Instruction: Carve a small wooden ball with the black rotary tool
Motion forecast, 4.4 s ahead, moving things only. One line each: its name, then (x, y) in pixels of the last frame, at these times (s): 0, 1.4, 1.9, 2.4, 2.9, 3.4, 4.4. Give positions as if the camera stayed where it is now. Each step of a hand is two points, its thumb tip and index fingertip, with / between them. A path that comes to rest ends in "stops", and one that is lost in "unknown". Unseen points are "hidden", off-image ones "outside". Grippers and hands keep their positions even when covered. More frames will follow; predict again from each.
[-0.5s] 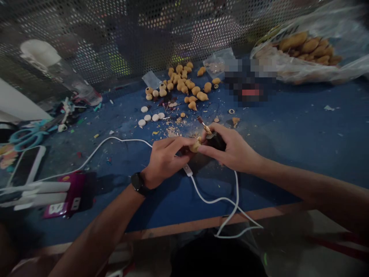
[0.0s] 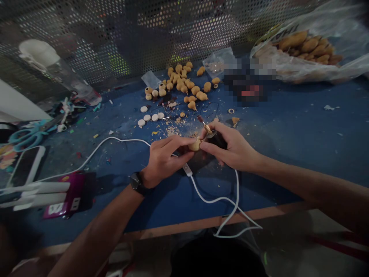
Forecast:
small pale wooden ball: (195, 145) (194, 144) (191, 137) (186, 136) (184, 136) (186, 136) (186, 133)
black rotary tool: (216, 139) (221, 137) (218, 140) (213, 145) (212, 146) (211, 148) (212, 145)
left hand: (193, 149)/(196, 144) (200, 152)/(202, 139) (194, 145)/(182, 133) (188, 141)/(185, 130) (186, 140)/(183, 127) (187, 140)/(183, 127) (192, 138)/(187, 127)
right hand: (198, 146)/(202, 141) (200, 145)/(206, 138) (199, 146)/(205, 146) (196, 151)/(207, 154) (195, 153)/(206, 155) (195, 156)/(202, 156) (197, 150)/(206, 151)

